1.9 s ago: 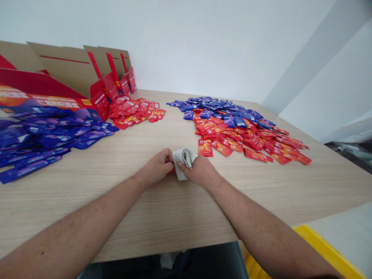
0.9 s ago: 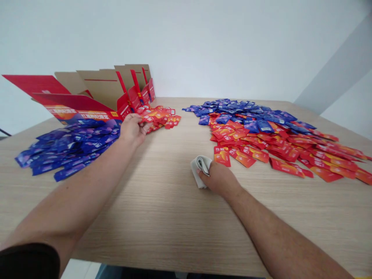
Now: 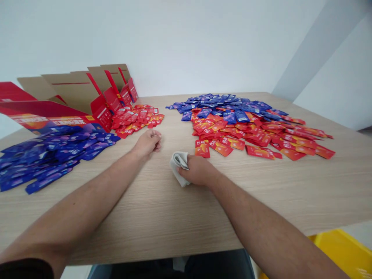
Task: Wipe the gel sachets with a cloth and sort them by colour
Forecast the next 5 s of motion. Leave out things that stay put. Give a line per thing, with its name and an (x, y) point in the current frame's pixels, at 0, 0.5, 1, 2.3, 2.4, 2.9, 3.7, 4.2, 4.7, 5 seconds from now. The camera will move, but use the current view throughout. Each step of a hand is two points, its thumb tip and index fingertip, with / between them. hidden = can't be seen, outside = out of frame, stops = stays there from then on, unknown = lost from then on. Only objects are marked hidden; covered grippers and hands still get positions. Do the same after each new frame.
folded light grey cloth: (180, 167) (179, 181) (179, 182) (189, 158) (197, 153) (194, 154) (185, 163) (192, 158) (192, 156) (198, 155)
red gel sachet: (202, 149) (203, 149) (190, 156) (172, 164) (176, 164) (172, 162) (168, 163) (172, 161) (172, 163) (173, 159)
left hand: (162, 139)/(160, 136) (202, 151)/(201, 139) (195, 155)/(193, 142) (170, 160)/(166, 159) (168, 159)/(165, 158) (167, 159)/(164, 158) (169, 160)/(165, 159) (168, 160)/(163, 159) (169, 159)/(164, 159) (165, 156)/(160, 156)
right hand: (179, 170)/(182, 165) (180, 187)/(181, 183) (180, 188)/(183, 186) (186, 159)/(193, 160) (189, 156)/(195, 156) (187, 156)/(190, 154) (184, 161)/(188, 159) (187, 160)/(192, 160) (183, 159)/(187, 157) (192, 156)/(198, 155)

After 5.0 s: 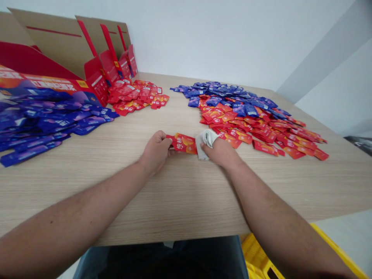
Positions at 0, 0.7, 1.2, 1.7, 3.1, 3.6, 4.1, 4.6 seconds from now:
folded light grey cloth: (206, 143) (216, 130) (191, 147) (205, 144) (193, 146) (210, 136) (205, 139) (203, 140)
red gel sachet: (183, 144) (189, 147) (181, 158) (186, 147) (181, 155) (188, 149) (149, 100) (133, 92)
left hand: (174, 140)/(168, 139) (173, 143)/(176, 141) (180, 151)/(178, 147) (178, 145)/(174, 141) (180, 154)/(180, 149) (178, 152)/(177, 148) (143, 104)/(135, 98) (134, 88)/(128, 85)
right hand: (200, 143)/(204, 143) (210, 131)/(212, 125) (191, 148)/(196, 148) (199, 145)/(203, 144) (192, 147)/(198, 147) (204, 139)/(209, 138) (202, 140)/(208, 143) (201, 140)/(207, 143)

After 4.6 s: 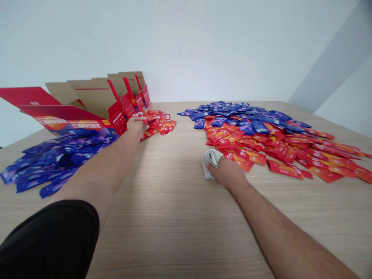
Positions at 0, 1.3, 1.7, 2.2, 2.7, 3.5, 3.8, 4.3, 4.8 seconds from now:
folded light grey cloth: (211, 163) (199, 169) (199, 169) (199, 169) (200, 168) (213, 163) (198, 171) (197, 172) (204, 167)
red gel sachet: hidden (213, 138) (214, 139) (205, 141) (179, 155) (191, 172) (189, 176) (186, 184) (192, 177)
left hand: (147, 119)/(142, 118) (208, 137)/(209, 134) (218, 137)/(216, 130) (209, 140)/(207, 138) (189, 162)/(188, 159) (181, 167)/(177, 169) (189, 172)/(187, 175) (190, 175)/(187, 177) (189, 175)/(186, 176)
right hand: (209, 163)/(217, 165) (200, 172)/(203, 168) (199, 172)/(201, 168) (199, 173)/(202, 168) (197, 166)/(191, 162) (205, 164)/(206, 160) (194, 171)/(198, 166) (196, 172)/(201, 168) (202, 169)/(208, 167)

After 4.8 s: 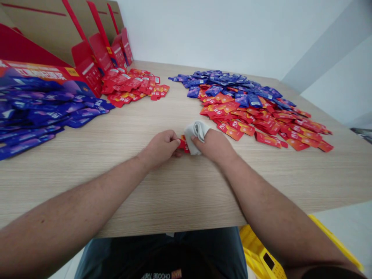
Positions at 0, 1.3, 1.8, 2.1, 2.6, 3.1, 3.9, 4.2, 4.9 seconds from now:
folded light grey cloth: (196, 136) (195, 137) (203, 133) (187, 142) (193, 138) (200, 134) (192, 142) (219, 122) (219, 122)
red gel sachet: (184, 144) (184, 145) (188, 144) (185, 145) (182, 146) (186, 144) (181, 148) (194, 133) (193, 138)
right hand: (195, 137)/(200, 136) (194, 138)/(200, 136) (198, 136)/(204, 135) (187, 141)/(190, 136) (193, 139)/(196, 137) (198, 137)/(204, 135) (193, 139)/(196, 136) (214, 124)/(219, 120) (211, 123)/(215, 116)

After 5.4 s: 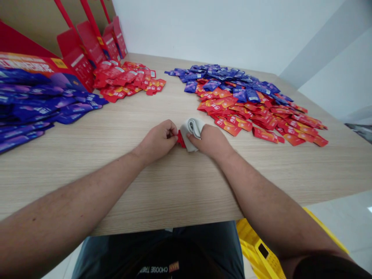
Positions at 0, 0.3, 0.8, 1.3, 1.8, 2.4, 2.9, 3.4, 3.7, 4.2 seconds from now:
folded light grey cloth: (192, 133) (195, 131) (189, 136) (196, 134) (209, 130) (213, 124) (207, 129) (205, 129) (199, 134) (199, 134)
red gel sachet: (181, 139) (183, 141) (179, 142) (184, 143) (190, 142) (186, 137) (135, 81) (118, 85) hidden hidden
left hand: (176, 139)/(176, 136) (177, 140)/(176, 137) (177, 141)/(177, 137) (178, 141)/(176, 137) (177, 140)/(175, 137) (171, 135)/(169, 131) (120, 76)/(117, 69) (115, 78)/(114, 77) (151, 99)/(150, 94) (203, 112)/(209, 106)
right hand: (192, 134)/(197, 132) (192, 131)/(197, 127) (189, 135)/(195, 133) (193, 136)/(199, 134) (201, 133)/(207, 131) (210, 128)/(216, 127) (204, 130)/(211, 132) (203, 130)/(210, 132) (200, 135)/(204, 134) (200, 137)/(199, 134)

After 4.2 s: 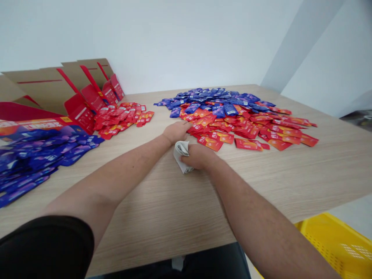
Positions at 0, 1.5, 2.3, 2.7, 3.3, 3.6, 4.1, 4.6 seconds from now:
folded light grey cloth: (183, 155) (185, 146) (187, 152) (183, 155) (181, 155) (192, 148) (185, 149) (199, 135)
red gel sachet: (192, 129) (166, 162) (168, 165) (166, 166) (165, 167) (169, 162) (166, 166) (168, 156)
left hand: (186, 133)/(191, 127) (155, 162)/(152, 165) (159, 165)/(157, 166) (160, 166)/(157, 167) (161, 167)/(158, 168) (159, 167)/(156, 167) (160, 168)/(157, 168) (154, 160)/(156, 160)
right hand: (182, 158)/(184, 154) (179, 151)/(181, 148) (179, 156)/(188, 155) (178, 159)/(186, 158) (174, 158)/(179, 158) (184, 153)/(191, 152) (177, 155)/(183, 152) (192, 138)/(200, 134)

